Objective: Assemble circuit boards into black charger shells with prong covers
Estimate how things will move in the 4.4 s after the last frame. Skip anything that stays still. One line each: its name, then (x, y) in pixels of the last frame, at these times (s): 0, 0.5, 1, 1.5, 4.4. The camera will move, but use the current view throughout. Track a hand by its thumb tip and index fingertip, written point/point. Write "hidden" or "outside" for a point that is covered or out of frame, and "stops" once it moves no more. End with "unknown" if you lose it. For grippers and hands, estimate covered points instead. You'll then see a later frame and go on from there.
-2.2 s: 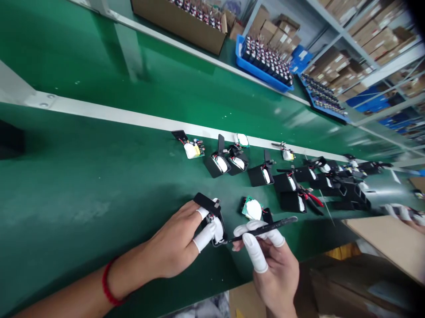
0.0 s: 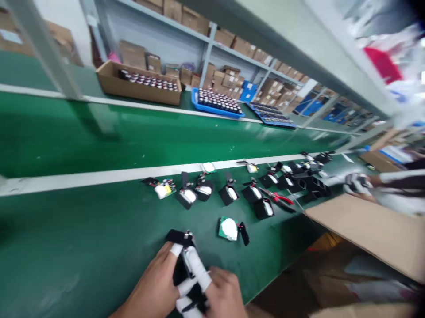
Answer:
black tweezers: (198, 299) hidden hidden hidden (261, 292)
black charger with board and prong cover: (185, 261) (259, 271) (304, 215) (291, 204) (301, 212)
black charger with board and prong cover: (228, 193) (228, 193) (230, 187) (230, 189) (272, 192)
left hand: (182, 270)/(190, 238) (218, 267)/(239, 244) (219, 214)/(232, 204) (230, 192)/(233, 192) (241, 240)/(232, 245)

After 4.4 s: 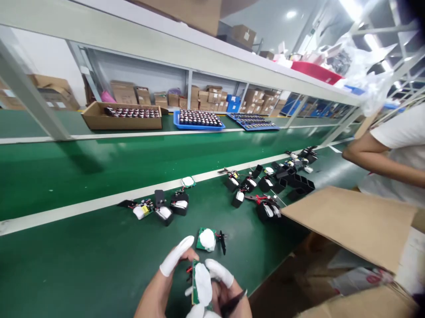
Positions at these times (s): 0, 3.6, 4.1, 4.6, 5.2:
black tweezers: (232, 303) outside (249, 311) (206, 266) (216, 255)
green circuit board with white pad and cover: (202, 284) outside (219, 288) (181, 256) (190, 248)
black charger shell: hidden hidden (114, 260) (73, 259) (154, 263)
gray-black charger shell: hidden hidden (94, 275) (54, 278) (56, 277)
right hand: (218, 292)/(201, 265) outside/(275, 298) (218, 314)/(225, 270) (175, 275)/(190, 262) (189, 271)/(196, 232)

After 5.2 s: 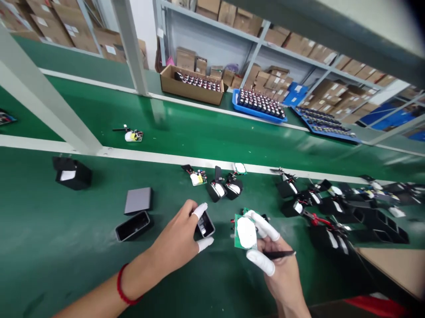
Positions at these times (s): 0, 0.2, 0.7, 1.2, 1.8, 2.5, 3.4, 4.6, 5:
black tweezers: (278, 254) (279, 256) (270, 252) (264, 256) (230, 259) (218, 260) (215, 263) (307, 217) (287, 187)
green circuit board with white pad and cover: (245, 231) (246, 232) (240, 225) (236, 224) (212, 229) (206, 229) (204, 231) (202, 231) (199, 233)
black charger shell: (204, 225) (205, 227) (203, 234) (206, 241) (196, 233) (193, 230) (192, 231) (199, 234) (196, 236)
circuit board with yellow transformer: (133, 135) (133, 135) (133, 135) (133, 135) (133, 135) (133, 135) (133, 135) (133, 135) (244, 154)
left hand: (204, 236)/(204, 209) (205, 239)/(205, 207) (202, 244)/(202, 206) (202, 247)/(211, 242) (204, 245)/(206, 214) (199, 237)/(206, 209) (199, 241)/(205, 212) (198, 225)/(209, 216) (194, 226)/(205, 216)
right hand: (245, 253)/(252, 219) (245, 254)/(257, 220) (241, 242)/(253, 213) (240, 240)/(251, 212) (224, 242)/(218, 220) (226, 240)/(219, 244) (226, 248)/(210, 225) (281, 194)/(272, 192) (246, 151)/(251, 149)

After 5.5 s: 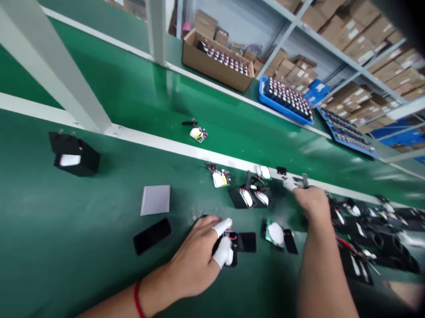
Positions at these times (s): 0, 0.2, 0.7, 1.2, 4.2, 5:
black tweezers: (305, 181) (298, 192) (273, 230) (229, 300) (317, 246) (278, 251)
black charger shell: (227, 252) (228, 258) (229, 256) (225, 261) hidden hidden
black charger shell: (153, 236) (153, 236) (153, 236) (153, 236) (202, 255) (214, 242)
circuit board with yellow transformer: (288, 179) (281, 195) stops
green circuit board with white pad and cover: hidden hidden hidden hidden (357, 205) (241, 250)
left hand: (224, 242)/(232, 228) (223, 244)/(230, 227) (235, 248)/(235, 234) (225, 239)/(226, 234) (182, 259)/(215, 229) (217, 255)/(221, 222)
right hand: (281, 181)/(290, 188) (289, 199)/(296, 202) (270, 295)/(255, 264) (227, 291)/(222, 253) (399, 212)/(321, 187) (240, 278)/(245, 230)

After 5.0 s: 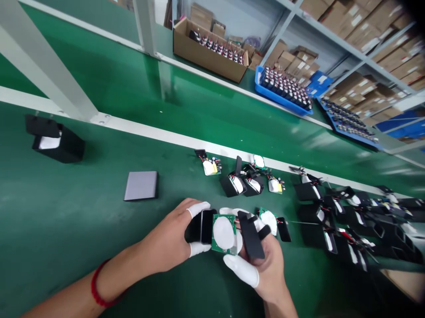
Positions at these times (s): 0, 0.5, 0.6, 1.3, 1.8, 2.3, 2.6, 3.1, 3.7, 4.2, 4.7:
black tweezers: (263, 233) (246, 228) (245, 229) (244, 234) (240, 232) (238, 241) (235, 244) (248, 255) (228, 229) stops
black charger shell: (201, 227) (197, 229) (197, 229) (198, 229) (198, 229) (198, 230) (197, 230) (199, 232) (198, 232) (212, 237) (210, 236)
green circuit board with white pad and cover: (226, 233) (213, 228) (213, 227) (213, 229) (211, 228) (211, 228) (209, 227) (212, 231) (213, 228) (215, 225) (213, 224)
left hand: (205, 241)/(210, 208) (208, 243)/(216, 211) (206, 241)/(216, 212) (202, 239)/(214, 215) (205, 243)/(212, 215) (205, 244)/(212, 215) (203, 241)/(212, 213) (202, 241)/(212, 212) (208, 248)/(212, 205) (204, 219)/(203, 233) (199, 220)/(203, 234)
right hand: (222, 260)/(232, 214) (214, 251)/(219, 212) (215, 250)/(220, 211) (220, 254)/(224, 216) (216, 252)/(220, 213) (217, 249)/(221, 211) (220, 248)/(219, 213) (213, 259)/(232, 216) (207, 233)/(214, 218) (210, 221)/(207, 216) (207, 228)/(208, 216)

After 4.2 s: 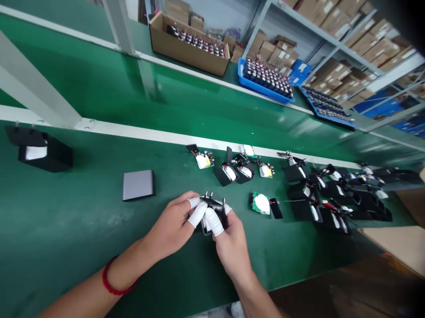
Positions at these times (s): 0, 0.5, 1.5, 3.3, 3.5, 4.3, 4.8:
black tweezers: (224, 213) (223, 213) (269, 269) hidden hidden (263, 229) (287, 234)
black charger shell: (211, 221) (210, 220) (262, 221) (305, 202) (299, 199) hidden hidden
gray-black charger shell: (138, 185) (138, 185) (138, 185) hidden hidden (137, 185) (160, 207)
green circuit board with white pad and cover: (212, 210) (211, 210) (258, 205) hidden hidden hidden hidden
left hand: (202, 206)/(203, 219) (197, 209)/(203, 221) (223, 227)/(227, 238) unknown
right hand: (207, 206)/(205, 204) (206, 213)/(206, 204) (275, 217)/(259, 223) (303, 201)/(297, 192) (301, 198)/(295, 191) (250, 224)/(246, 215) (281, 220)/(276, 210)

